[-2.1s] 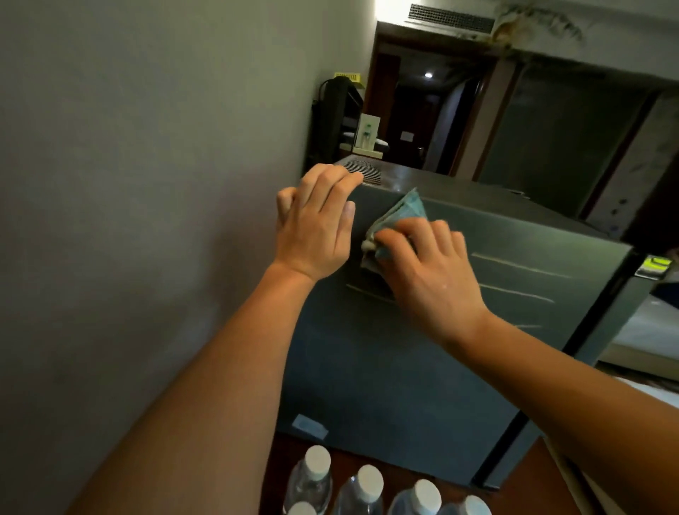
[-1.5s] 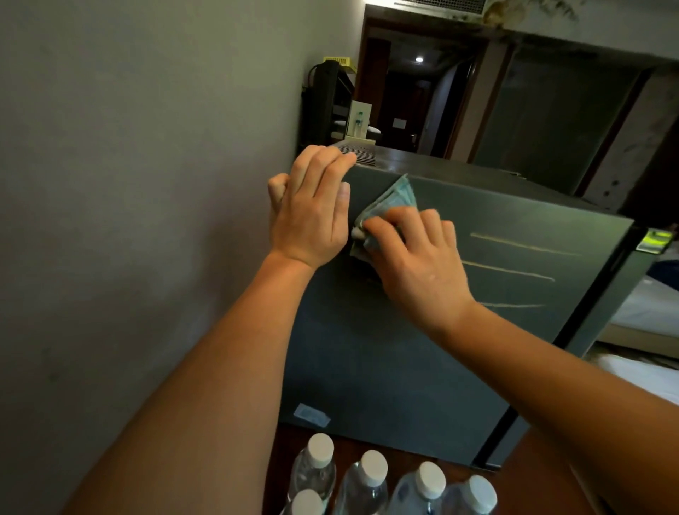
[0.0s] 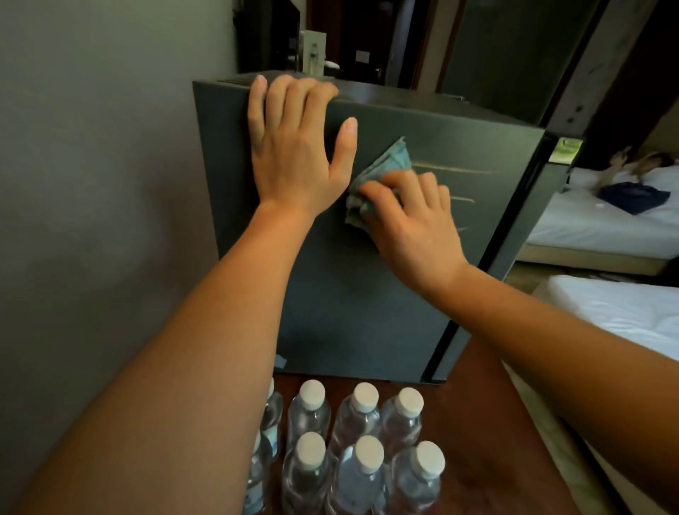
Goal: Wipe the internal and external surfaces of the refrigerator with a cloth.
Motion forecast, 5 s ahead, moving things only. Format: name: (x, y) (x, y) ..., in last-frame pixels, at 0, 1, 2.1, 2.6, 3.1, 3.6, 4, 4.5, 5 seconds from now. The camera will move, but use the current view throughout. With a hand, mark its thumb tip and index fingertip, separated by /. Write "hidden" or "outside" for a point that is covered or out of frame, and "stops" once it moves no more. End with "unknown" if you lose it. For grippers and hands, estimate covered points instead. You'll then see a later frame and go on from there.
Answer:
light blue cloth: (378, 183) (411, 209) (461, 188) (444, 199) (415, 171) (306, 236) (265, 259) (294, 268) (326, 253)
left hand: (340, 118)/(324, 95) (381, 127)/(370, 98) (418, 115)/(411, 109) (417, 116)/(412, 108) (319, 123)/(316, 80) (228, 192)/(208, 142) (216, 186)/(224, 203) (242, 220)/(234, 212) (243, 224)/(234, 219)
right hand: (370, 201)/(374, 181) (411, 227)/(407, 208) (452, 213)/(456, 192) (444, 224)/(434, 204) (408, 198)/(408, 174) (323, 258)/(302, 243) (279, 282)/(261, 270) (310, 291)/(286, 276) (339, 275)/(315, 259)

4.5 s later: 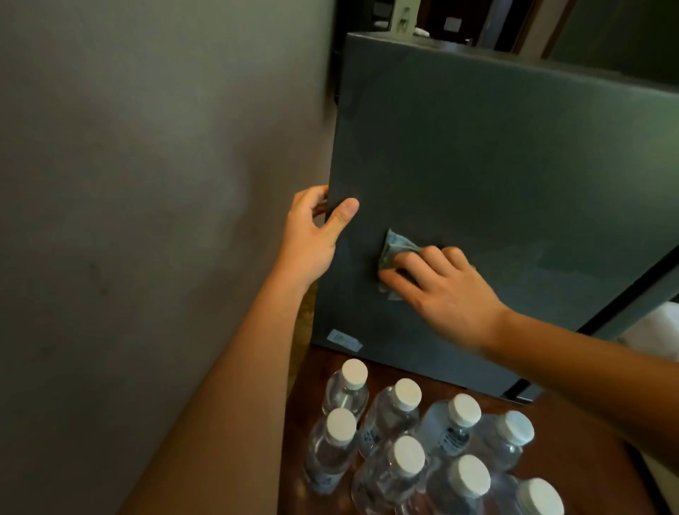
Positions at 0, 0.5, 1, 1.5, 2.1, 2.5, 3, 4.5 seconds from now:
light blue cloth: (398, 258) (437, 247) (436, 250) (436, 257) (539, 247) (550, 282) (532, 274) outside
left hand: (354, 199)/(345, 189) (355, 204)/(344, 197) (356, 209)/(327, 185) (358, 215)/(328, 194) (414, 230)/(335, 188) (540, 230)/(535, 170) (531, 233)/(520, 180) (619, 507)/(557, 470)
right hand: (412, 285)/(388, 264) (449, 274)/(426, 252) (455, 273)/(430, 259) (454, 285)/(433, 262) (552, 275)/(538, 251) (588, 306)/(559, 289) (572, 300)/(542, 287) (621, 511)/(591, 475)

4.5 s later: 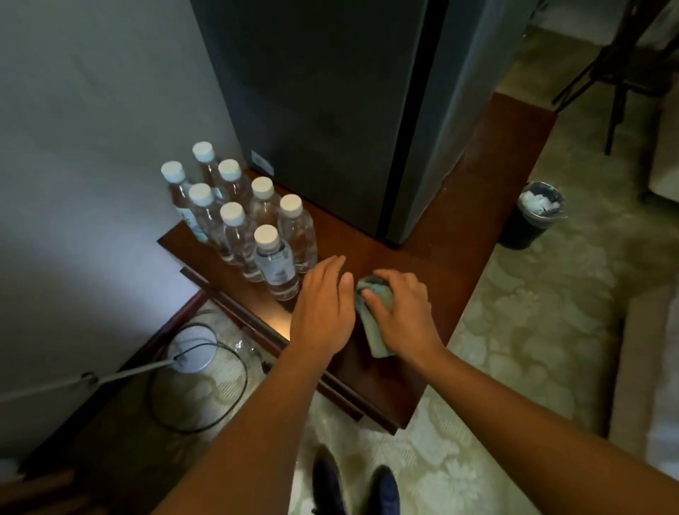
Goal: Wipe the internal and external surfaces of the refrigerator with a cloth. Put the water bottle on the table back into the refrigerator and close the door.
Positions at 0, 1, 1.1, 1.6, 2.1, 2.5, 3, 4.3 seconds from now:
mini refrigerator door: (456, 106) (456, 106) (456, 106) (456, 106) (456, 106) (510, 37) (603, 67) outside
left hand: (347, 272)/(342, 258) (417, 179)/(396, 156) (468, 144)/(435, 128) outside outside outside outside outside
right hand: (368, 289)/(373, 272) (433, 187)/(427, 172) (478, 147)/(466, 136) outside outside outside outside outside

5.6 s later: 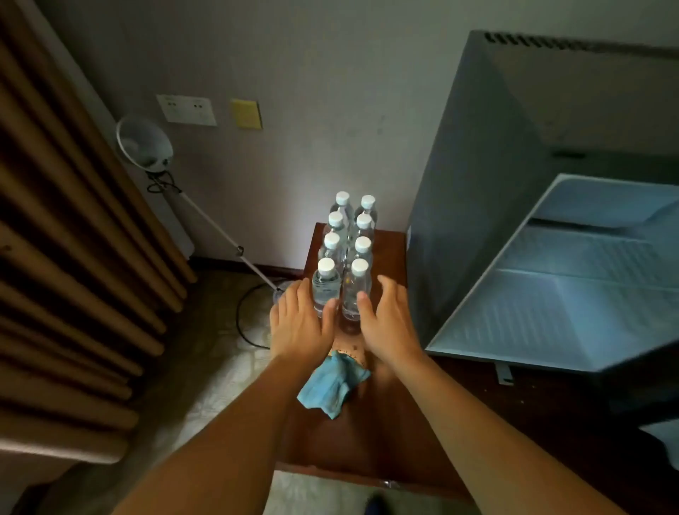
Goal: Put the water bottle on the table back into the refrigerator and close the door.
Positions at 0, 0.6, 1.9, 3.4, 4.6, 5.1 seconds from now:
clear water bottle with white cap: (326, 289) (326, 288) (543, 323) (534, 253) hidden hidden
clear water bottle with white cap: (356, 290) (360, 285) (613, 322) (579, 259) hidden hidden
clear water bottle with white cap: (330, 251) (330, 251) (330, 251) (330, 251) (330, 251) (344, 275)
clear water bottle with white cap: (361, 254) (361, 254) (361, 254) (361, 254) (361, 254) (370, 272)
left hand: (331, 295)/(307, 279) (343, 275)/(323, 268) (583, 318)/(546, 318) (539, 266)/(522, 252) (336, 250)/(313, 235) (358, 264)/(343, 261)
right hand: (359, 291)/(376, 274) (353, 279)/(365, 266) (604, 313)/(605, 306) (566, 262)/(591, 252) (362, 251)/(378, 237) (362, 263)/(367, 255)

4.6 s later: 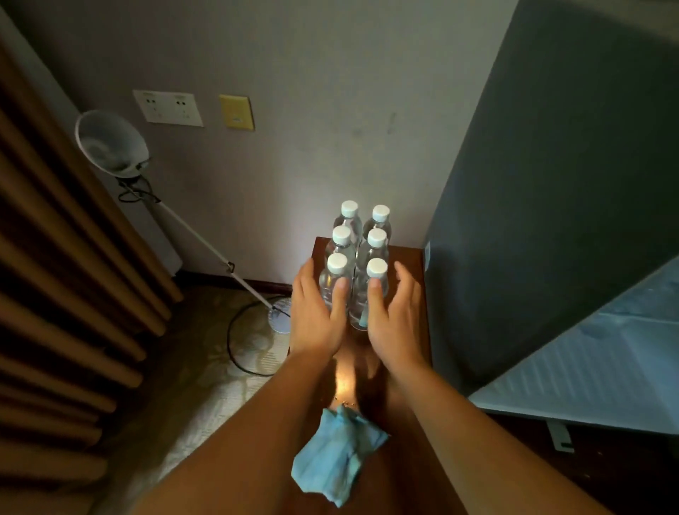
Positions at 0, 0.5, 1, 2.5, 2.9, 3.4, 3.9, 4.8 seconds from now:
clear water bottle with white cap: (334, 281) (350, 309) (451, 419) (515, 275) (537, 295) stops
clear water bottle with white cap: (371, 289) (384, 304) (500, 432) (556, 276) (548, 286) stops
clear water bottle with white cap: (339, 244) (339, 244) (339, 244) (339, 244) (339, 244) (339, 244) (339, 244) (346, 265)
clear water bottle with white cap: (375, 246) (375, 246) (375, 246) (375, 246) (375, 246) (375, 246) (375, 246) (378, 266)
left hand: (342, 279)/(312, 257) (370, 297)/(350, 290) (492, 417)/(461, 391) (539, 265)/(506, 257) (527, 321)/(489, 292) (503, 446)/(484, 419) (347, 355)/(335, 337) (360, 253)/(346, 249)
right hand: (376, 279)/(394, 260) (375, 294)/(381, 283) (514, 431)/(501, 405) (547, 278)/(557, 260) (558, 304)/(593, 280) (584, 436)/(551, 390) (385, 353)/(385, 323) (365, 254)/(381, 247)

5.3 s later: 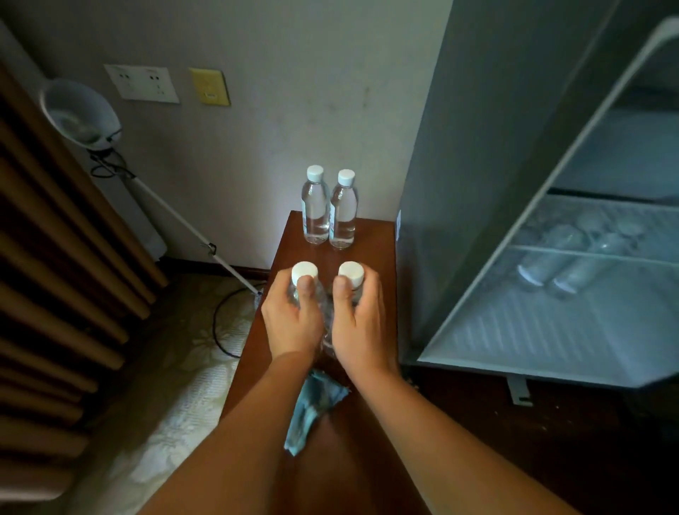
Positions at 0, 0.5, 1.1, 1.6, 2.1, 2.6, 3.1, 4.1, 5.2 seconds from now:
clear water bottle with white cap: (306, 292) (507, 351) (581, 282) (578, 265) (564, 275) stops
clear water bottle with white cap: (348, 294) (556, 372) (623, 292) (622, 271) (608, 281) stops
clear water bottle with white cap: (315, 206) (315, 206) (315, 206) (315, 206) (315, 206) (315, 206) (315, 206) (304, 251) (525, 322)
clear water bottle with white cap: (343, 210) (343, 210) (343, 210) (343, 210) (343, 210) (343, 210) (343, 210) (339, 252) (561, 326)
left hand: (300, 270)/(306, 275) (547, 348)/(500, 341) (622, 269)/(576, 262) (610, 253)/(562, 231) (571, 317)/(556, 318) (335, 333)/(332, 327) (297, 225)/(291, 220) (311, 238)/(304, 235) (560, 314)/(513, 292)
right hand: (337, 276)/(344, 266) (578, 368)/(549, 341) (644, 282)/(629, 268) (632, 262)/(632, 249) (615, 325)/(607, 303) (366, 346)/(360, 324) (329, 215)/(347, 208) (329, 232)/(336, 232) (577, 315)/(555, 303)

